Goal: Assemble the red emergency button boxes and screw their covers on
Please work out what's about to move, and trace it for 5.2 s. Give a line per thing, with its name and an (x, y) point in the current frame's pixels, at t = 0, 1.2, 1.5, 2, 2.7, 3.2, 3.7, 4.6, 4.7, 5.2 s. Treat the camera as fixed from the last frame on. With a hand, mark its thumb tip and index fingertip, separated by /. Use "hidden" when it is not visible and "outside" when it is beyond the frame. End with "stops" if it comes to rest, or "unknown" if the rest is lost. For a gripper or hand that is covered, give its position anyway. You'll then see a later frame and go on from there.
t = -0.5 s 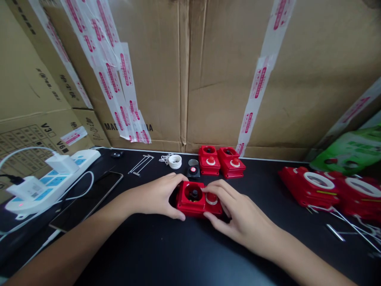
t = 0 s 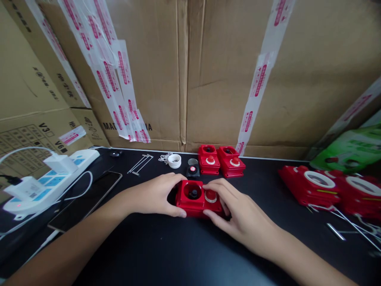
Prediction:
red button box with open round hole: (199, 199) (199, 199) (202, 196) (206, 194) (270, 147) (257, 159) (253, 165) (250, 162) stops
left hand: (187, 218)/(190, 186) (182, 213)/(188, 188) (183, 209)/(192, 181) (186, 208)/(195, 171) (190, 193)/(197, 176) (188, 198)/(198, 179) (188, 199)/(198, 181) (185, 194)/(190, 191) (185, 192)/(189, 190) (182, 195)/(178, 199)
right hand: (209, 210)/(203, 192) (210, 230)/(206, 186) (216, 216)/(209, 183) (219, 215)/(214, 181) (268, 154)/(282, 144) (255, 167)/(266, 162) (254, 182)/(256, 166) (267, 168)/(263, 161) (275, 162)/(270, 157) (355, 173)/(354, 173)

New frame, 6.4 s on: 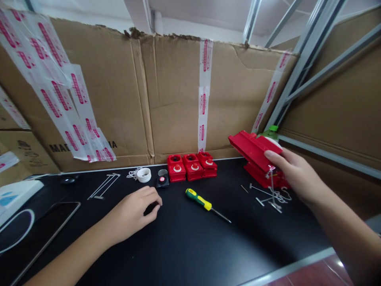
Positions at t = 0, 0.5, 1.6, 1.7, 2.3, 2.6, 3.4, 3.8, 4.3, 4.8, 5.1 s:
red button box with white ring: (257, 153) hidden (147, 213) (144, 211) (139, 210) (140, 210) (122, 211) stops
small metal T-shaped hammer: (265, 200) hidden (213, 215) (213, 215) (202, 197) (189, 210) (181, 225) (184, 229) (185, 235) (194, 247) (196, 250)
white string: (272, 181) hidden (179, 206) (179, 206) (173, 205) (169, 206) (174, 212) (173, 215) (171, 218) (171, 222) (169, 223)
left hand: (156, 206)/(159, 209) (145, 186)/(150, 179) (140, 228)/(157, 204) (138, 225)/(154, 201) (138, 224)/(153, 192) (154, 204)/(160, 191) (171, 214)/(169, 217) (175, 221)/(172, 218) (177, 221)/(173, 222) (178, 229)/(173, 225) (178, 231)/(173, 226)

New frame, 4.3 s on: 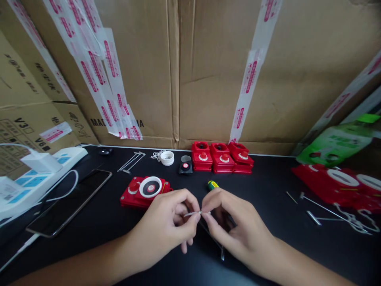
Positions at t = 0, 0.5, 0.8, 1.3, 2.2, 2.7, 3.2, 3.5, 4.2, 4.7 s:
small metal T-shaped hammer: (213, 238) (225, 258) (226, 261) (227, 262) hidden hidden (202, 253) (202, 249) (203, 253) (200, 253)
white string: (196, 213) (195, 216) (193, 217) (192, 218) (193, 215) (191, 219) (193, 214) (195, 211) (195, 216) (189, 218)
left hand: (203, 217)/(196, 217) (202, 226)/(197, 219) (202, 227)/(196, 221) (195, 234)/(195, 222) (197, 230)/(195, 222) (191, 234)/(192, 228) (195, 226)/(193, 220) (200, 223)/(194, 217) (196, 224)/(194, 219) (187, 231)/(191, 226)
right hand: (206, 216)/(203, 217) (205, 219)/(202, 223) (203, 221)/(200, 223) (202, 223)/(199, 226) (203, 220)/(202, 228) (201, 226)/(200, 231) (202, 220)/(200, 222) (203, 217)/(203, 219) (203, 218)/(202, 220) (200, 226)/(197, 229)

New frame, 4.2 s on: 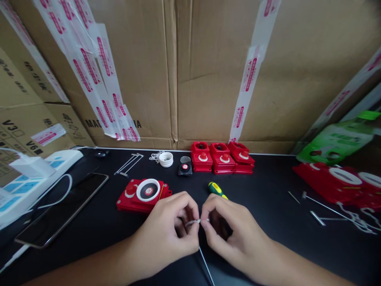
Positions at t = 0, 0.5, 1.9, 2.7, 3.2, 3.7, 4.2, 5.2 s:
small metal T-shaped hammer: (205, 262) (203, 262) (202, 255) (203, 254) (204, 254) (204, 258) (205, 267) (202, 255)
white string: (196, 222) (190, 224) (195, 220) (192, 219) (197, 224) (198, 230) (196, 233) (191, 218)
left hand: (197, 229)/(195, 224) (188, 237)/(192, 232) (189, 229)/(198, 229) (190, 226)/(196, 225) (193, 229)/(198, 228) (194, 235)/(197, 234) (191, 238)/(192, 236) (192, 223)/(195, 221)
right hand: (205, 223)/(203, 225) (202, 231)/(198, 235) (207, 227)/(203, 231) (204, 224)/(203, 229) (206, 225)/(202, 230) (204, 228)/(206, 239) (203, 232)/(202, 240) (205, 221)/(199, 222)

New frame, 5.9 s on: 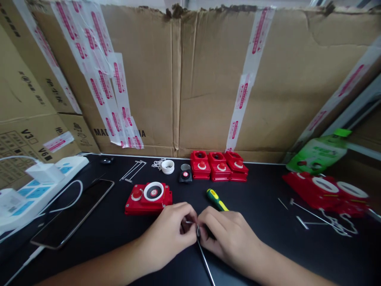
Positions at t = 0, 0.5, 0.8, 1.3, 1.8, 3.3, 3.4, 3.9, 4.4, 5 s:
small metal T-shaped hammer: (205, 262) (209, 272) (209, 273) (207, 269) (209, 273) (209, 273) (209, 272) (209, 272) (208, 269) (205, 264)
left hand: (193, 228)/(197, 228) (192, 227)/(196, 226) (191, 231)/(195, 230) (190, 236)/(192, 232) (190, 238)/(191, 233) (193, 235)/(195, 233) (194, 236)/(196, 233) (192, 235)/(194, 233) stops
right hand: (204, 224)/(202, 230) (205, 224)/(204, 233) (203, 227)/(205, 237) (200, 232)/(202, 242) (199, 234)/(202, 243) (202, 231)/(204, 239) (202, 231)/(205, 239) (201, 231)/(203, 237) (205, 228)/(203, 236) (205, 226)/(203, 236)

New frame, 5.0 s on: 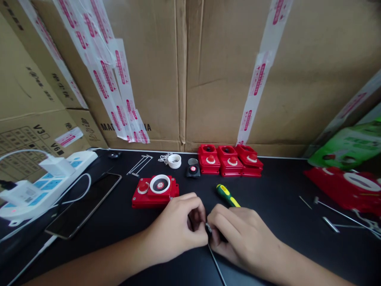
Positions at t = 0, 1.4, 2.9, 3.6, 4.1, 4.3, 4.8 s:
small metal T-shaped hammer: (217, 265) (212, 250) (222, 205) (219, 204) (234, 191) (236, 185) (242, 181)
white string: (208, 227) (208, 212) (202, 197) (204, 205) (214, 198) (216, 197) (210, 240)
left hand: (200, 231)/(202, 227) (198, 218)/(196, 217) (190, 212)/(190, 211) (193, 217)/(195, 215) (196, 214)/(204, 220) (196, 217)/(204, 222) (206, 223)/(205, 231)
right hand: (215, 224)/(213, 234) (224, 214)/(223, 214) (217, 201)/(233, 219) (219, 207)/(233, 222) (228, 191)/(243, 209) (231, 185)/(247, 204) (236, 178)/(252, 197)

